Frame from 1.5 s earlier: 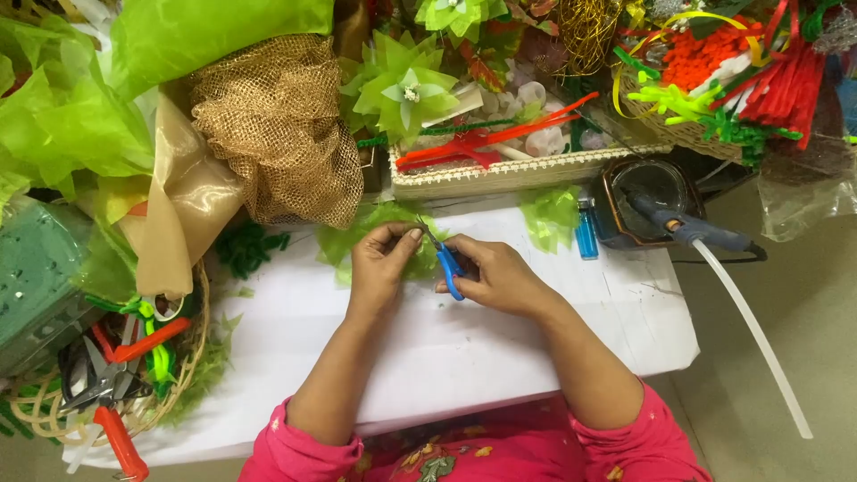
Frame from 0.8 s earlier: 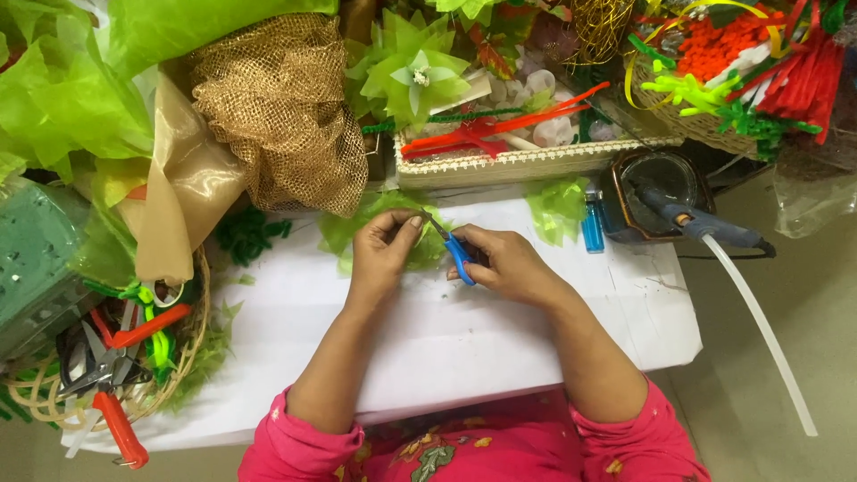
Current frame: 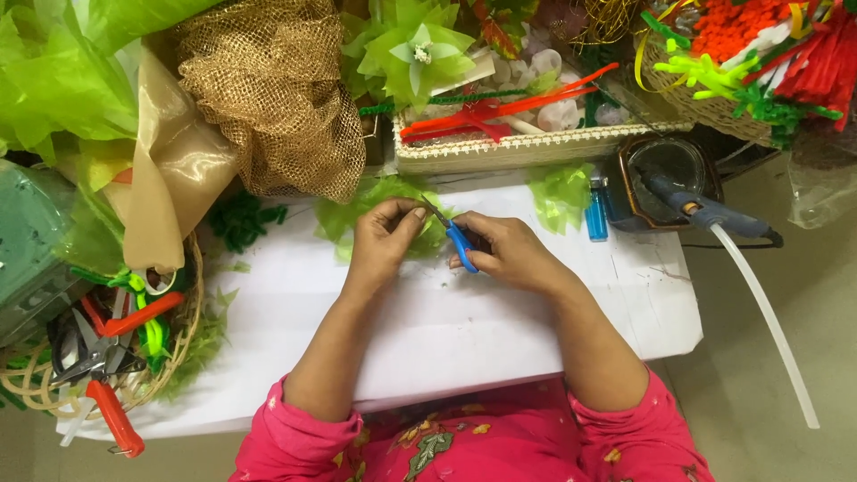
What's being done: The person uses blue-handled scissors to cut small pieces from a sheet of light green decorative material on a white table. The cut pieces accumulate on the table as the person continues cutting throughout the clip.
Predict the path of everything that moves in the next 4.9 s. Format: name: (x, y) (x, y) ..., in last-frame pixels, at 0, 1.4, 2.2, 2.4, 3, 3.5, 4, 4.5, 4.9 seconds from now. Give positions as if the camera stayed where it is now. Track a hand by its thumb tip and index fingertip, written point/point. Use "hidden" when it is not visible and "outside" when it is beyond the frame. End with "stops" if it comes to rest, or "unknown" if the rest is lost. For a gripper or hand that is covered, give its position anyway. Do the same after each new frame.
blue-handled scissors: (454, 234) (455, 239) (454, 234) (460, 228) (472, 222) (472, 222) (476, 214) stops
left hand: (423, 211)/(426, 206) (418, 209)/(426, 210) (420, 214)/(426, 213) (419, 211)/(426, 204) (423, 209)/(424, 206) (422, 209)/(424, 198) (412, 203)/(410, 194) (434, 217)/(427, 206) (446, 222)/(443, 216)
right hand: (452, 257)/(450, 229) (446, 270)/(450, 239) (449, 263)/(447, 235) (450, 256)/(451, 227) (453, 254)/(448, 207) (452, 254)/(445, 207) (456, 245)/(453, 201) (455, 232)/(470, 186) (457, 229)/(473, 187)

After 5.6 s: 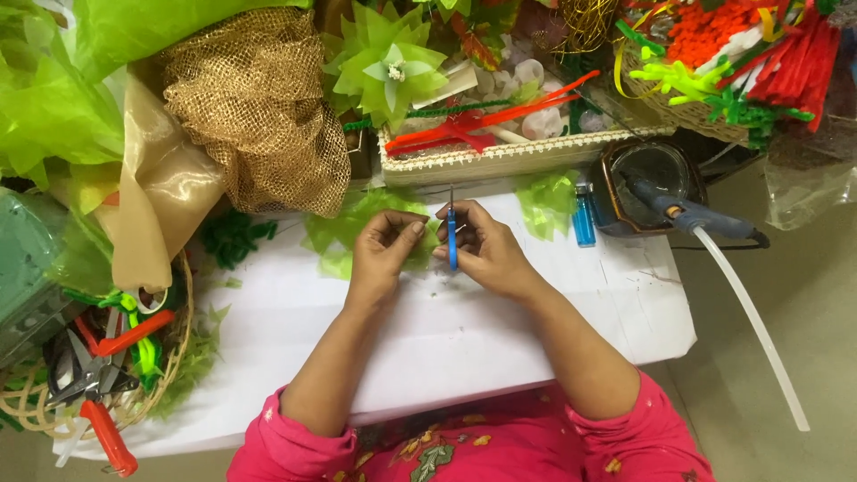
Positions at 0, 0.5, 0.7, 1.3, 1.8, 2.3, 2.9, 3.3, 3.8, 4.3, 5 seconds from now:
blue-handled scissors: (451, 229) (464, 221) (464, 222) (447, 246) (443, 251) (444, 250) (459, 221) (464, 203) (466, 201) (462, 202) (463, 195)
small light green fabric piece: (430, 229) (429, 232) (432, 231) (415, 222) (415, 227) (411, 227) (405, 218) stops
left hand: (420, 223)/(418, 219) (438, 237)/(431, 214) (436, 232)/(435, 224) (411, 222)/(406, 225) (412, 228)/(407, 229) (411, 230)/(408, 228) (402, 219)/(406, 214) stops
right hand: (436, 253)/(442, 214) (442, 243)/(454, 204) (441, 244)/(453, 206) (451, 270)/(442, 238) (449, 275)/(438, 248) (448, 272)/(441, 246) (469, 234)/(459, 203) (470, 231)/(468, 192) (471, 227)/(470, 189) (468, 224)/(467, 188) (471, 219)/(476, 183)

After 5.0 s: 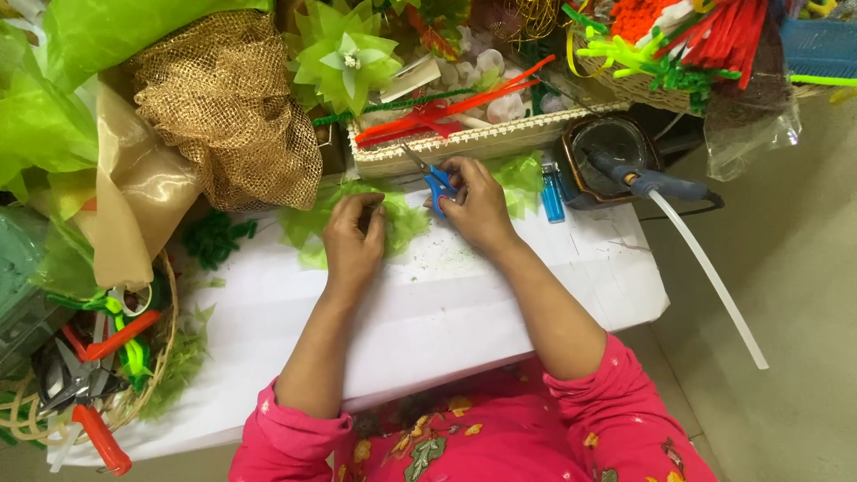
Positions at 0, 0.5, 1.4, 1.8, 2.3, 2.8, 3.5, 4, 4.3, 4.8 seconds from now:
blue-handled scissors: (433, 178) (431, 175) (434, 169) (431, 172) (429, 173) (433, 176) (423, 199) (414, 218) stops
small light green fabric piece: (382, 205) (379, 206) (369, 204) (368, 201) (363, 196) (363, 195) (373, 195) (378, 196) (383, 200) (384, 201)
left hand: (380, 208)/(382, 198) (374, 209)/(379, 201) (367, 205)/(364, 194) (360, 200)/(362, 192) (356, 195)/(360, 187) (364, 197)/(362, 191) (371, 196)/(366, 189) (375, 197)/(375, 193) stops
right hand: (443, 201)/(444, 166) (439, 200)/(441, 166) (439, 195)/(445, 159) (437, 197)/(437, 161) (438, 199)/(435, 163) (436, 198)/(438, 165) (419, 223)/(422, 189) (415, 247)/(411, 210) stops

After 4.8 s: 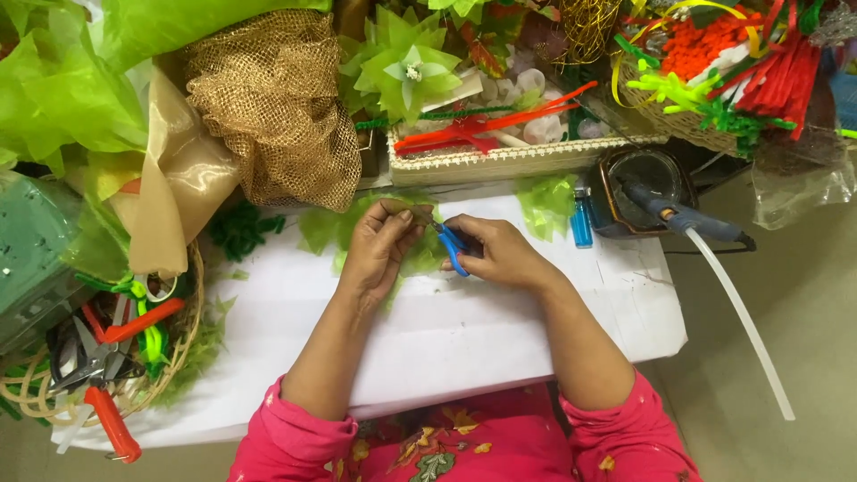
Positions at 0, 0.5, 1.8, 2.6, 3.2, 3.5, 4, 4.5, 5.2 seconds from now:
blue-handled scissors: (447, 238) (448, 237) (448, 241) (478, 208) (487, 208) (505, 192) (525, 185) (485, 214) (444, 229)
small light green fabric piece: (418, 214) (416, 215) (418, 221) (420, 223) (433, 232) hidden hidden hidden hidden
pile of light green fabric cuttings: (372, 233) (372, 233) (372, 233) (372, 233) (372, 233) (372, 233) (379, 232) (369, 229) (346, 224)
left hand: (413, 213)/(412, 209) (410, 211)/(408, 207) (419, 219)/(416, 216) (417, 215)/(416, 209) (419, 223)/(429, 214) (379, 217)/(401, 190) (441, 254)/(441, 233) (417, 247)/(422, 212) (389, 226)/(386, 208)
right hand: (448, 261)/(442, 231) (449, 259)/(444, 232) (446, 266)/(443, 241) (457, 230)/(461, 195) (468, 217)/(483, 181) (491, 206)/(510, 170) (534, 202)/(536, 168) (477, 226)/(479, 186) (454, 245)/(439, 208)

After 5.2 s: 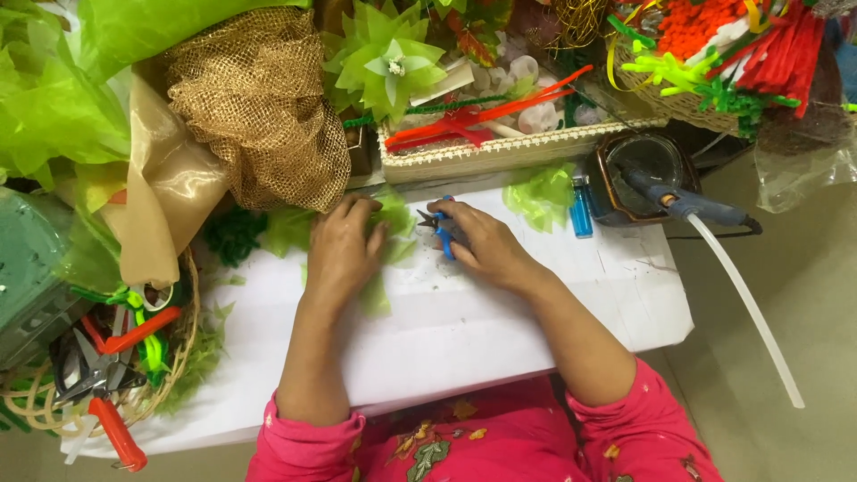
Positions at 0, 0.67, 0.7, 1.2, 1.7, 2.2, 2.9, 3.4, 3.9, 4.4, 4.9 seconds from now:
blue-handled scissors: (439, 226) (434, 232) (431, 234) (389, 249) (407, 219) (446, 205) (404, 257) (409, 249) (400, 257) stops
pile of light green fabric cuttings: (340, 225) (342, 231) (342, 231) (342, 231) (335, 250) (328, 244) stops
left hand: (383, 225)/(380, 208) (368, 275)/(369, 250) (366, 278)/(360, 256) (374, 292)/(351, 276) (322, 271)/(298, 261) (349, 273)/(339, 268) (374, 264)/(356, 249) (375, 249)/(373, 243) (362, 240)/(366, 237) (302, 318)/(299, 324) (362, 279)/(343, 270)
right hand: (450, 242)/(434, 205) (442, 247)/(427, 209) (440, 249)/(426, 211) (410, 262)/(383, 225) (416, 233)/(406, 194) (436, 221)/(447, 189) (405, 270)/(390, 235) (404, 263)/(399, 225) (391, 273)/(385, 229) (399, 275)/(393, 229) (393, 280)/(385, 234)

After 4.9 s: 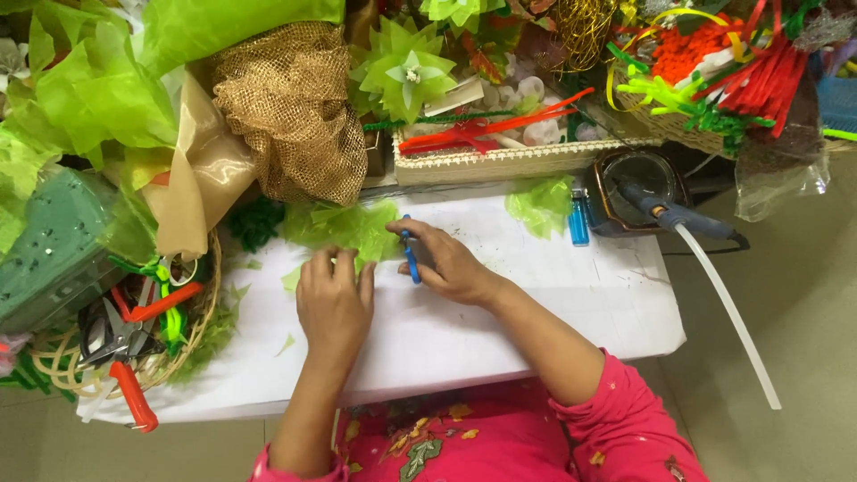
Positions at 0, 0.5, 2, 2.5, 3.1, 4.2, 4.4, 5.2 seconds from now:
blue-handled scissors: (408, 249) (390, 261) (468, 203) (451, 225) (469, 205) (437, 227) (434, 233) (432, 232)
small light green fabric piece: hidden (366, 254) (442, 223) (411, 207) (441, 231) (411, 209) stops
left hand: (369, 265)/(353, 256) (363, 256)/(351, 256) (437, 233)/(438, 209) (409, 208)/(406, 199) (435, 229)/(435, 219) (406, 205)/(408, 199) stops
right hand: (398, 266)/(393, 223) (396, 273)/(380, 236) (452, 213)/(465, 177) (437, 246)/(442, 211) (452, 221)/(462, 188) (427, 255)/(434, 221) (426, 259)/(430, 227) (429, 255)/(429, 229)

